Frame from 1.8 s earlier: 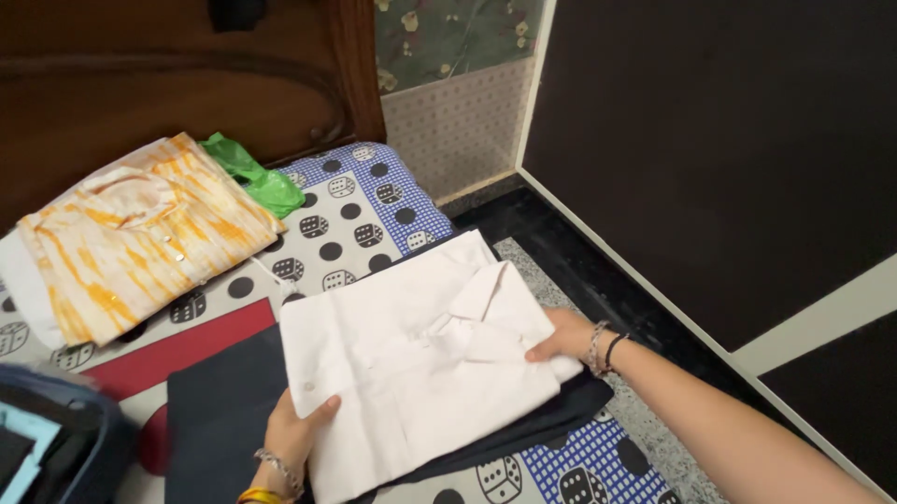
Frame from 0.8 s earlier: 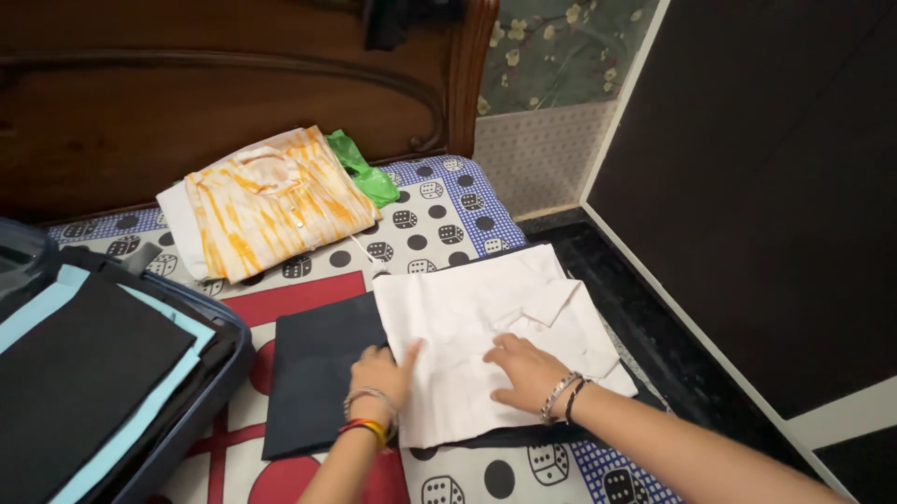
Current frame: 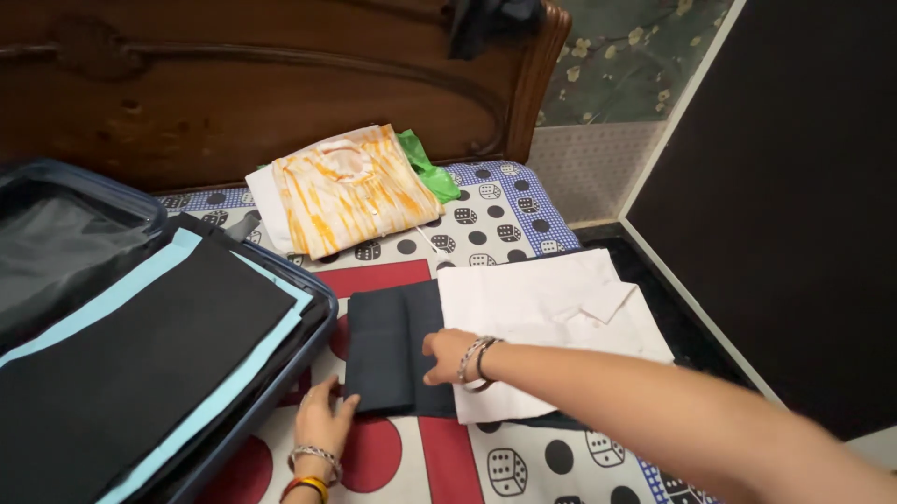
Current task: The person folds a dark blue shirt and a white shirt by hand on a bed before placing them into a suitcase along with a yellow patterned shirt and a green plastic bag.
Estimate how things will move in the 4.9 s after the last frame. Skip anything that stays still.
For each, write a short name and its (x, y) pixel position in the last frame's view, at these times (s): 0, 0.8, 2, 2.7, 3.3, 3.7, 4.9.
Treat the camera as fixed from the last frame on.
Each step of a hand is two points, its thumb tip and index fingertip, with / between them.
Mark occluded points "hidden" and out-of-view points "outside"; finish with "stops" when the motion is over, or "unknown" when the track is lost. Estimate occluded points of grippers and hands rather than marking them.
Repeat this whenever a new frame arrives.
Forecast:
white collared shirt: (547, 325) (547, 325) (547, 325) (547, 325) (547, 325) (547, 325) (570, 398)
dark navy garment: (392, 350) (394, 346) (365, 312) (342, 313) (335, 336) (454, 296) (538, 332)
left hand: (354, 399)/(337, 378) (364, 349)/(369, 334) (335, 312)/(296, 290) (320, 327)/(252, 296) (275, 308)/(272, 267) (507, 280)/(491, 250) (463, 326)/(439, 340)
right hand: (428, 381)/(429, 350) (403, 332)/(393, 334) (392, 286)/(383, 298) (354, 284)/(346, 290) (346, 337)/(368, 325) (487, 247)/(487, 254) (628, 332)/(644, 324)

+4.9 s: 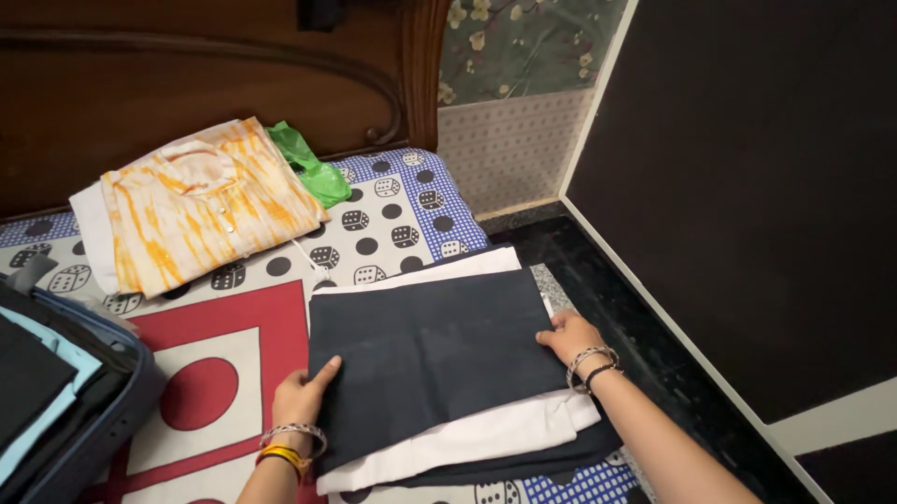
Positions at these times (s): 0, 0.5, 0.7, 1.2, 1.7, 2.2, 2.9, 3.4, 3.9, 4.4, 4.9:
white collared shirt: (469, 434) (452, 439) (415, 447) (401, 450) (401, 450) (401, 450) (401, 450) (401, 450) (401, 450) (403, 474) (376, 455)
dark navy garment: (432, 357) (411, 363) (376, 366) (365, 366) (365, 366) (365, 366) (365, 366) (365, 366) (365, 366) (375, 383) (372, 374)
left hand: (340, 363)/(320, 378) (319, 365)/(300, 357) (288, 385)/(260, 385) (351, 405)/(301, 361) (343, 419)/(292, 372) (336, 427)/(286, 380) (313, 477)/(289, 435) (360, 360)/(343, 322) (319, 357)/(268, 328) (294, 419)/(275, 410) (379, 383)/(350, 331)
right hand: (538, 339)/(556, 325) (506, 333)/(532, 304) (475, 334)/(500, 301) (430, 351)/(463, 301) (473, 369)/(486, 320) (478, 386)/(487, 336) (480, 394)/(490, 345) (364, 364)/(363, 322) (419, 302)/(423, 269) (476, 327)/(514, 301) (373, 347)/(371, 307)

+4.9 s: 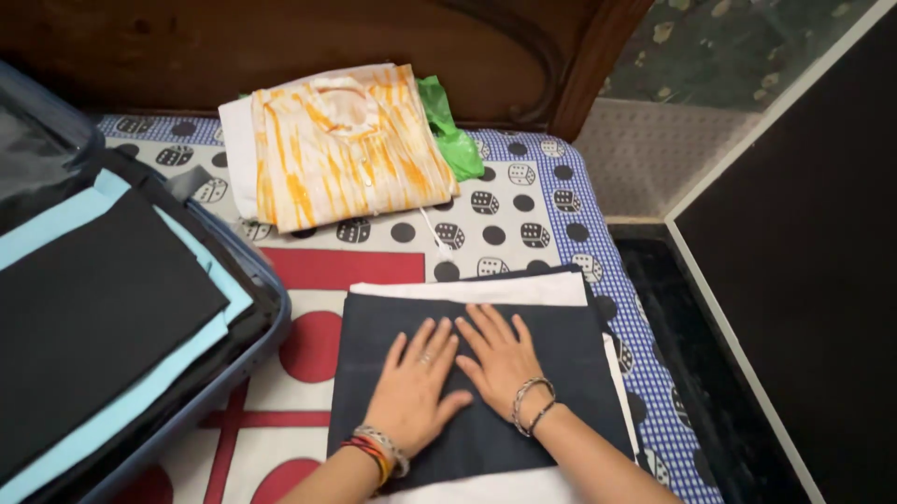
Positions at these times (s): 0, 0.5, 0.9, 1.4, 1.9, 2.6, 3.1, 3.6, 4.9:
white collared shirt: (484, 489) (484, 489) outside (402, 485) outside outside outside outside outside
dark navy garment: (469, 385) (469, 385) (474, 405) (426, 297) outside outside outside outside outside
left hand: (468, 400)/(451, 335) (388, 374)/(345, 328) (374, 392)/(353, 377) (304, 297)/(279, 252) outside outside outside outside outside
right hand: (466, 357)/(473, 315) (544, 330)/(581, 295) (579, 365)/(578, 348) (545, 222)/(545, 159) (122, 180)/(130, 141) (117, 246)/(125, 214) (116, 245)/(141, 226) (64, 218)/(78, 200) (184, 224)/(210, 215)

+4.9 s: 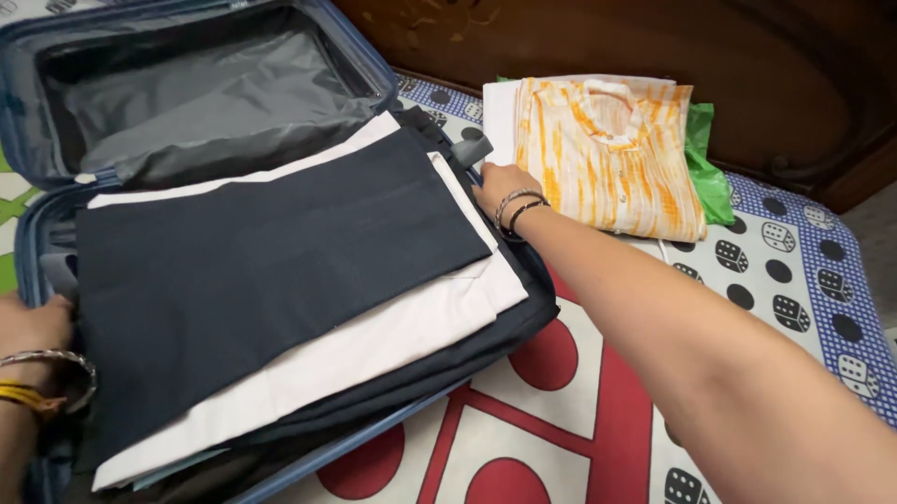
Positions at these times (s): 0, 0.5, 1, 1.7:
white collared shirt: (336, 358) (336, 358) (336, 358) (295, 387)
right hand: (471, 186)/(487, 184) (478, 203)/(494, 212) (453, 191)/(456, 162) (494, 367)/(506, 352)

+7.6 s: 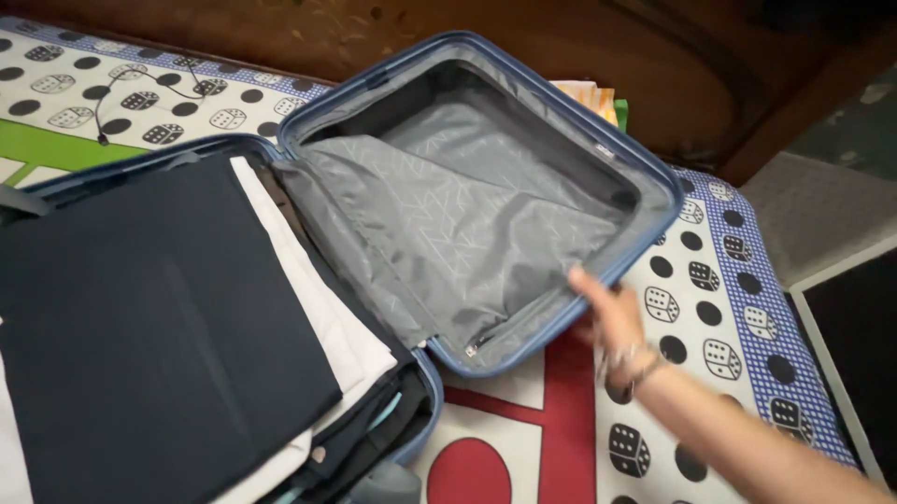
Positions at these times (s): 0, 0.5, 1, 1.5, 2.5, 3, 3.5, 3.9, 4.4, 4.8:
blue suitcase with grey lining: (350, 259) (350, 257) (316, 294) (330, 266) (311, 281) (308, 277) (320, 303) (320, 303) (332, 303) (340, 315)
right hand: (576, 275)/(579, 277) (642, 224)/(640, 221) (647, 392)/(640, 388) (610, 257)/(613, 256) (583, 388)/(593, 369) (577, 401)/(586, 398) (548, 334)/(571, 279) (502, 310)/(515, 271) (450, 392)/(473, 362) (346, 341)/(352, 306)

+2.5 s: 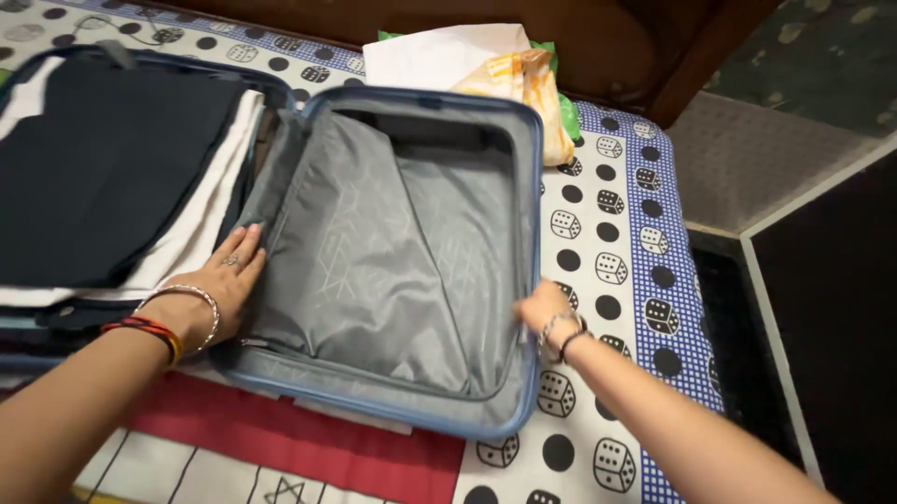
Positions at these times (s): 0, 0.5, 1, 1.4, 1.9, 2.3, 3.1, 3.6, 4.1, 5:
blue suitcase with grey lining: (273, 224) (268, 219) (282, 244) (282, 244) (292, 242) (303, 256) (315, 238) (320, 260) (288, 265) (229, 225)
left hand: (229, 299)/(259, 249) (271, 347)/(243, 289) (370, 284)/(349, 214) (412, 297)/(406, 230) (387, 259)/(370, 239) (181, 148)/(194, 130) (290, 245)/(276, 170) (294, 242)/(307, 192) (257, 265)/(279, 228) (354, 208)/(365, 180)
right hand: (520, 308)/(532, 293) (512, 318)/(522, 317) (480, 256)/(500, 204) (446, 241)/(460, 205) (394, 312)/(419, 288) (279, 254)/(288, 226) (221, 365)/(227, 312) (536, 302)/(549, 296) (529, 302)/(526, 304) (474, 216)/(481, 206)

